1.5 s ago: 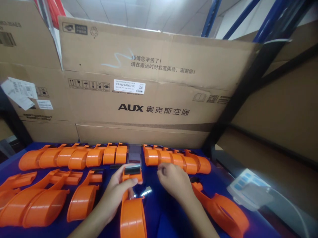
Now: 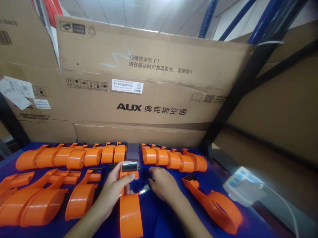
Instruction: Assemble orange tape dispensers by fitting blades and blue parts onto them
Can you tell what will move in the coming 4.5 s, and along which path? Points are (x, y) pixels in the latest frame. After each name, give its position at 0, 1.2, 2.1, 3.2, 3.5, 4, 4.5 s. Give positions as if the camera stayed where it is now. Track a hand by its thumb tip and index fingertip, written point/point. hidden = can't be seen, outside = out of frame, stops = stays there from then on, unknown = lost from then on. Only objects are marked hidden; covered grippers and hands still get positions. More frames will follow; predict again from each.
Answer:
orange tape dispenser: (131, 208) (131, 207) (131, 209) (133, 210) (132, 210) (126, 214) (130, 212)
black plastic clip: (130, 167) (130, 168) (131, 169) (132, 170) (132, 171) (133, 173) hidden
small blue side plate: (151, 173) (143, 171) (141, 176) (140, 178) (140, 178) (143, 179) (140, 178)
left hand: (135, 173)/(133, 166) (135, 171)/(134, 168) (136, 173)/(135, 168) (137, 174)/(136, 167) (137, 174)/(136, 166) (138, 177)/(136, 160) (139, 175)/(143, 168)
right hand: (151, 178)/(149, 173) (141, 169)/(144, 166) (142, 175)/(146, 184) (142, 178)/(147, 188) (141, 179)/(147, 188) (146, 170)/(140, 159) (141, 169)/(143, 168)

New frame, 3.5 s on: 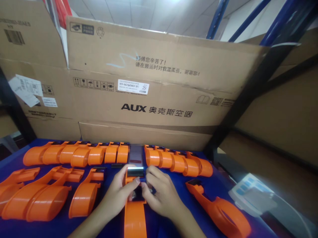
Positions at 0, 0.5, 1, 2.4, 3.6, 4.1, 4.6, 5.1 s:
orange tape dispenser: (135, 212) (128, 216) (133, 214) (125, 209) (123, 212) (149, 213) (152, 195) (152, 191)
small blue side plate: (143, 180) (146, 181) (143, 180) (127, 166) (130, 175) (139, 188) (135, 176) (135, 176)
long blue plastic cover: hidden hidden hidden hidden (158, 181) (164, 171) (159, 170) (155, 174)
left hand: (140, 176)/(139, 168) (141, 179)/(139, 161) (142, 177)/(146, 170) (126, 163)/(140, 163) (129, 168)/(144, 170) (139, 187)/(143, 170) (137, 175)/(136, 163) (139, 176)/(135, 161)
right hand: (144, 181)/(151, 191) (150, 173)/(144, 161) (144, 171)/(146, 170) (155, 196)/(148, 197) (156, 180)/(148, 159) (164, 160)/(157, 154) (155, 170)/(152, 159) (152, 175)/(149, 165)

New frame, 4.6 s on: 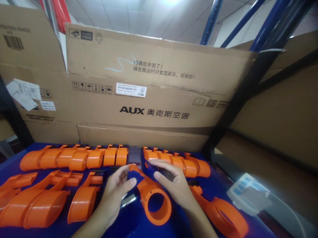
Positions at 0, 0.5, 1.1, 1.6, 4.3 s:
orange tape dispenser: (152, 196) (152, 192) (150, 190) (131, 175) (72, 187)
long blue plastic cover: (158, 171) (154, 175) (152, 174) (145, 180) hidden
left hand: (136, 176)/(135, 164) (138, 177)/(134, 163) (137, 179)/(134, 161) (135, 177)/(131, 160) (77, 188)/(75, 171)
right hand: (154, 171)/(151, 161) (151, 177)/(148, 166) (149, 179)/(147, 165) (141, 190)/(141, 166) (159, 163)/(143, 170)

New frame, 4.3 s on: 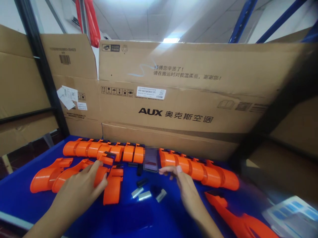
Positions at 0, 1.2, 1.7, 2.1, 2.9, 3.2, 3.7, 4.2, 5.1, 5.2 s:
orange tape dispenser: (101, 173) hidden (88, 181) stops
orange tape dispenser: (75, 177) (75, 177) (82, 181) (103, 177) (171, 193) (171, 196) (169, 197) (156, 201) (146, 200) (147, 200)
orange tape dispenser: (113, 187) (113, 187) (113, 187) (113, 187) (108, 176) (104, 185) stops
black plastic clip: (107, 160) hidden (109, 173) hidden hidden hidden hidden hidden hidden hidden
metal blade: (161, 195) (161, 195) (161, 195) (161, 195) (161, 195) (161, 195) (161, 195) (161, 195) (164, 170) (166, 167)
right hand: (177, 165)/(160, 170) (138, 230)/(125, 193) (140, 231)/(127, 189) (153, 184)/(146, 168) (181, 163)/(179, 173) (181, 164)/(179, 173) (177, 164)/(175, 174) (166, 166)/(161, 172) (168, 172)/(167, 173) (168, 168)/(167, 166)

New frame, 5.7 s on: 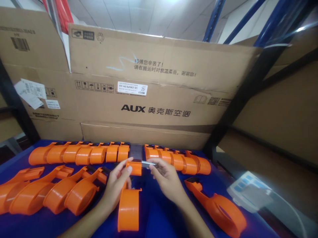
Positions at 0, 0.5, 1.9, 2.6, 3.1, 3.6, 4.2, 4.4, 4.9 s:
orange tape dispenser: (129, 203) (130, 205) (126, 198) (126, 202) (132, 203) (136, 206) (136, 208) (134, 207) (131, 204)
black plastic clip: hidden hidden hidden (139, 178) (147, 165) (140, 166) (137, 168) (137, 169) (133, 165)
metal blade: (148, 163) (145, 165) (131, 159) (133, 160) (134, 162) (134, 163) (134, 164) (134, 163) (133, 161)
left hand: (131, 166)/(131, 157) (132, 166)/(133, 158) (128, 162)/(127, 155) (129, 163)/(130, 157) (134, 166)/(133, 160) (139, 173)/(139, 163) (139, 176)/(138, 164) (138, 174)/(138, 164) (134, 171)/(134, 160)
right hand: (150, 164)/(147, 161) (147, 166)/(144, 163) (141, 172)/(137, 166) (144, 178)/(138, 177) (147, 167)/(145, 165) (146, 168)/(143, 162) (143, 172)/(139, 166) (143, 172)/(139, 166) (149, 166)/(146, 167)

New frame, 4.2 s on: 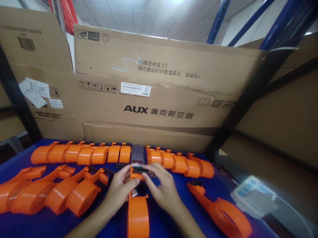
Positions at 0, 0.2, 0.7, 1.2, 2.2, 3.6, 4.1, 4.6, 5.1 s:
orange tape dispenser: (138, 210) (136, 210) (132, 206) (133, 210) (133, 208) (135, 218) (126, 217) (118, 197) (115, 179)
small blue side plate: hidden hidden hidden (152, 177) (146, 173) (147, 179) (141, 182) (122, 158) (108, 152)
left hand: (141, 177)/(140, 165) (140, 176)/(140, 165) (136, 172)/(136, 162) (139, 176)/(138, 168) (138, 171)/(136, 166) (146, 186)/(141, 162) (141, 175)/(144, 169) (123, 155)/(135, 160) (109, 151)/(125, 154)
right hand: (145, 174)/(141, 167) (145, 174)/(141, 167) (151, 168)/(148, 169) (149, 178)/(150, 180) (147, 173)/(149, 180) (152, 168)/(146, 163) (143, 172)/(147, 173) (149, 169)/(150, 175) (148, 196)/(144, 190)

